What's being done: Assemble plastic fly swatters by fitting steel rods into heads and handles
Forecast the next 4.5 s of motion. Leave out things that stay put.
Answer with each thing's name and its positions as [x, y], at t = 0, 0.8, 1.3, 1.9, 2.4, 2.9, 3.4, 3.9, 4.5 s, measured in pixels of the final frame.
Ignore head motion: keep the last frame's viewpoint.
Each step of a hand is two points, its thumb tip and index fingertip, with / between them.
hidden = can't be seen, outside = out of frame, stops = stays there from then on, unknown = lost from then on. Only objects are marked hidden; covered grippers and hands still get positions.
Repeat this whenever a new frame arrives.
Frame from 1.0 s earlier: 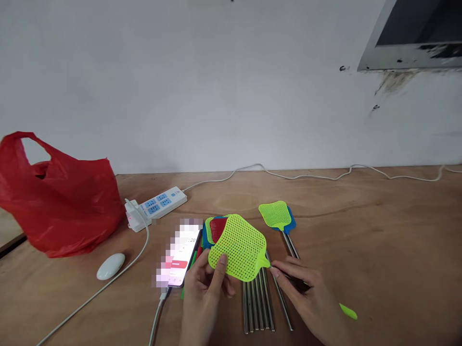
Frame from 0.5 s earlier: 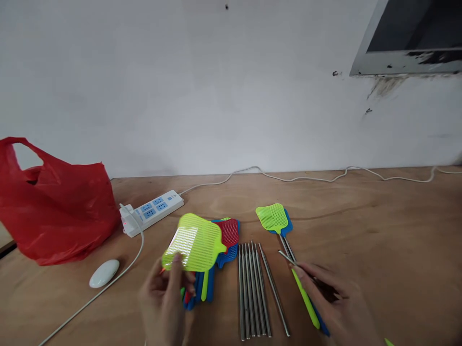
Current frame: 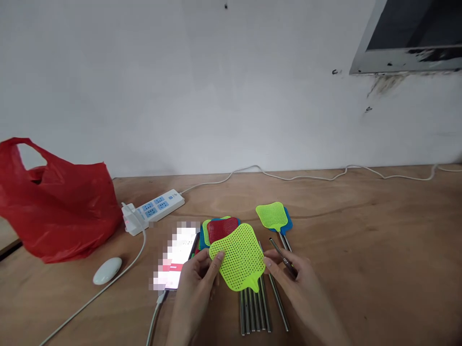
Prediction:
lime green swatter head: [238, 257] [225, 233] [223, 232] [226, 229] stops
steel rod: [284, 259] [298, 249] [311, 259] [323, 263] [295, 242] [286, 259] [294, 277] [295, 282] [288, 274]
lime green swatter handle: [353, 325] [313, 311] [313, 317] [285, 301] [262, 274] [204, 264] [208, 270] [208, 262] [207, 268]
left hand: [228, 252]/[218, 271] [216, 235]/[210, 231] [211, 236]/[213, 235] [233, 260]/[240, 262] [252, 287]/[258, 305] [205, 268]/[201, 280] [207, 273]/[201, 274] [212, 264]/[208, 271] [246, 295]/[256, 280]
right hand: [264, 257]/[262, 258] [279, 242]/[273, 248] [297, 247]/[280, 262] [321, 245]/[311, 268] [304, 237]/[299, 244] [289, 237]/[287, 230] [283, 239]/[280, 223] [281, 239]/[280, 232] [274, 247]/[271, 232]

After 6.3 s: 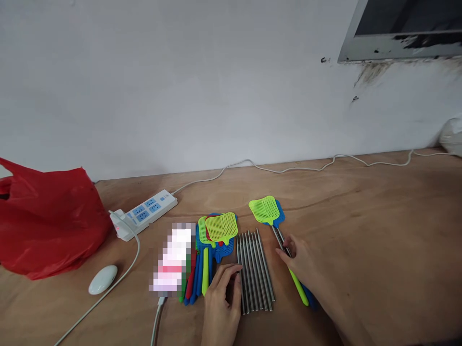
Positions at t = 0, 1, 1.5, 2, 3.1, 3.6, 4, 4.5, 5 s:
lime green swatter head: [264, 210] [272, 202] [301, 212] [348, 189] [258, 223] [233, 259] [229, 257] [214, 251] [215, 249]
steel rod: [280, 243] [290, 254] [269, 254] [308, 246] [285, 271] [289, 284] [291, 285] [283, 287] [281, 283]
lime green swatter handle: [298, 285] [312, 312] [242, 289] [212, 278] [196, 276] [191, 288] stops
left hand: [237, 275]/[245, 269] [238, 274]/[244, 271] [248, 290]/[250, 286] [213, 288]/[214, 299] [199, 268]/[195, 279] [221, 273]/[222, 284] [219, 269]/[215, 293] [199, 263]/[201, 265] [201, 259]/[205, 267]
right hand: [279, 248]/[286, 251] [281, 237]/[282, 246] [276, 244]/[268, 247] [315, 224]/[313, 228] [276, 246]/[274, 267] [265, 272]/[258, 280] [262, 274]/[260, 284] [252, 269]/[249, 280] [253, 268]/[247, 273]

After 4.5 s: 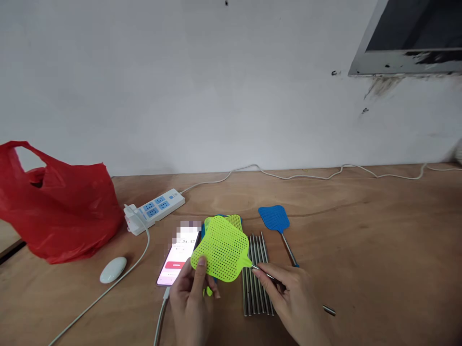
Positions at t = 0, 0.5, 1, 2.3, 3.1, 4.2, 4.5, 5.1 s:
lime green swatter head: [221, 250] [221, 248] [224, 251] [227, 230] [219, 230] [220, 225] stops
steel rod: [289, 287] [288, 284] [291, 283] [297, 261] [298, 259] [297, 260] [296, 252] [275, 263]
left hand: [208, 259]/[208, 262] [209, 256]/[211, 264] [216, 262]/[215, 268] [221, 240]/[216, 234] [211, 232]/[215, 230] [230, 231]/[235, 233] [229, 231]/[234, 233] [231, 237]/[234, 242]
right hand: [258, 270]/[253, 282] [258, 269]/[252, 274] [261, 269]/[254, 278] [283, 234]/[274, 247] [305, 241]/[305, 269] [301, 237]/[295, 265] [296, 227]/[285, 234] [282, 247]/[276, 237]

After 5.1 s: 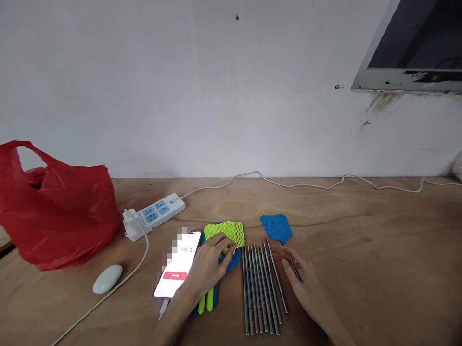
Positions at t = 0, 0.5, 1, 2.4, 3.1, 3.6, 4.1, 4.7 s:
blue swatter head: [276, 228] [276, 228] [281, 211] [294, 214] [299, 217] [296, 221] [310, 209] [290, 210]
steel rod: [292, 263] [294, 259] [304, 256] [287, 245] [283, 240] [280, 241] [290, 238] [292, 255]
blue swatter handle: [321, 330] [324, 319] [326, 300] [271, 291] [253, 264] [252, 271] [252, 283] [227, 265]
left hand: [233, 246]/[237, 251] [237, 255]/[235, 262] [229, 244]/[229, 251] [241, 252]/[238, 265] [251, 271]/[243, 277] [256, 279]/[239, 286] [259, 289]/[249, 300] [234, 248]/[230, 246]
right hand: [286, 259]/[279, 248] [296, 268]/[291, 251] [295, 244]/[288, 246] [282, 232]/[282, 236] [276, 237]/[273, 240] [275, 241]/[272, 244] [297, 223]/[296, 225] [285, 229]/[283, 234]

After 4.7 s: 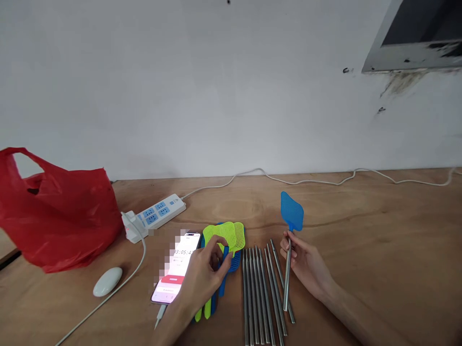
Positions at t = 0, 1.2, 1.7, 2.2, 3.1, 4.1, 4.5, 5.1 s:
blue swatter head: [292, 211] [278, 218] [269, 220] [248, 238] [214, 221] [245, 248] [232, 231] [230, 238]
steel rod: [287, 271] [291, 287] [296, 292] [302, 295] [301, 301] [297, 290] [298, 290] [298, 284]
blue swatter handle: [224, 272] [217, 292] stops
left hand: [232, 252]/[228, 250] [205, 262]/[201, 264] [210, 259]/[208, 262] [211, 251]/[213, 244] [206, 234]/[199, 224] [231, 246]/[229, 229] [227, 239]/[227, 234] [220, 240]/[226, 235]
right hand: [288, 232]/[285, 237] [278, 241]/[277, 247] [277, 242]/[274, 254] [271, 259]/[274, 272] [269, 253]/[278, 274] [272, 252]/[259, 249] [275, 245]/[262, 247] [278, 238]/[265, 247]

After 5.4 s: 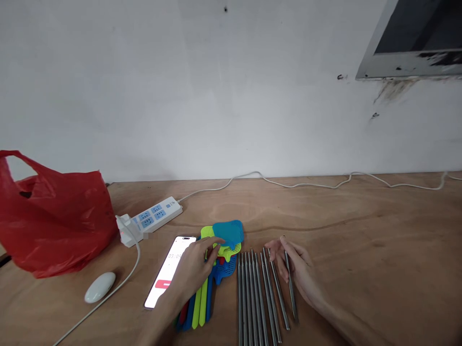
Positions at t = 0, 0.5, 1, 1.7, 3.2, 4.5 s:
blue swatter head: [228, 233] [228, 233] [228, 233] [228, 233] [233, 229] [237, 248]
steel rod: [290, 281] [290, 292] [288, 293] [289, 295] [282, 278] [282, 279]
left hand: [220, 246]/[227, 244] [227, 254]/[234, 249] [232, 294]/[233, 306] [235, 308]/[231, 310] [230, 244]/[233, 231] [235, 268]/[230, 249]
right hand: [280, 237]/[267, 250] [272, 245]/[269, 239] [273, 249]/[269, 246] [271, 245]/[272, 258] [268, 243]/[269, 255] [267, 245]/[267, 257]

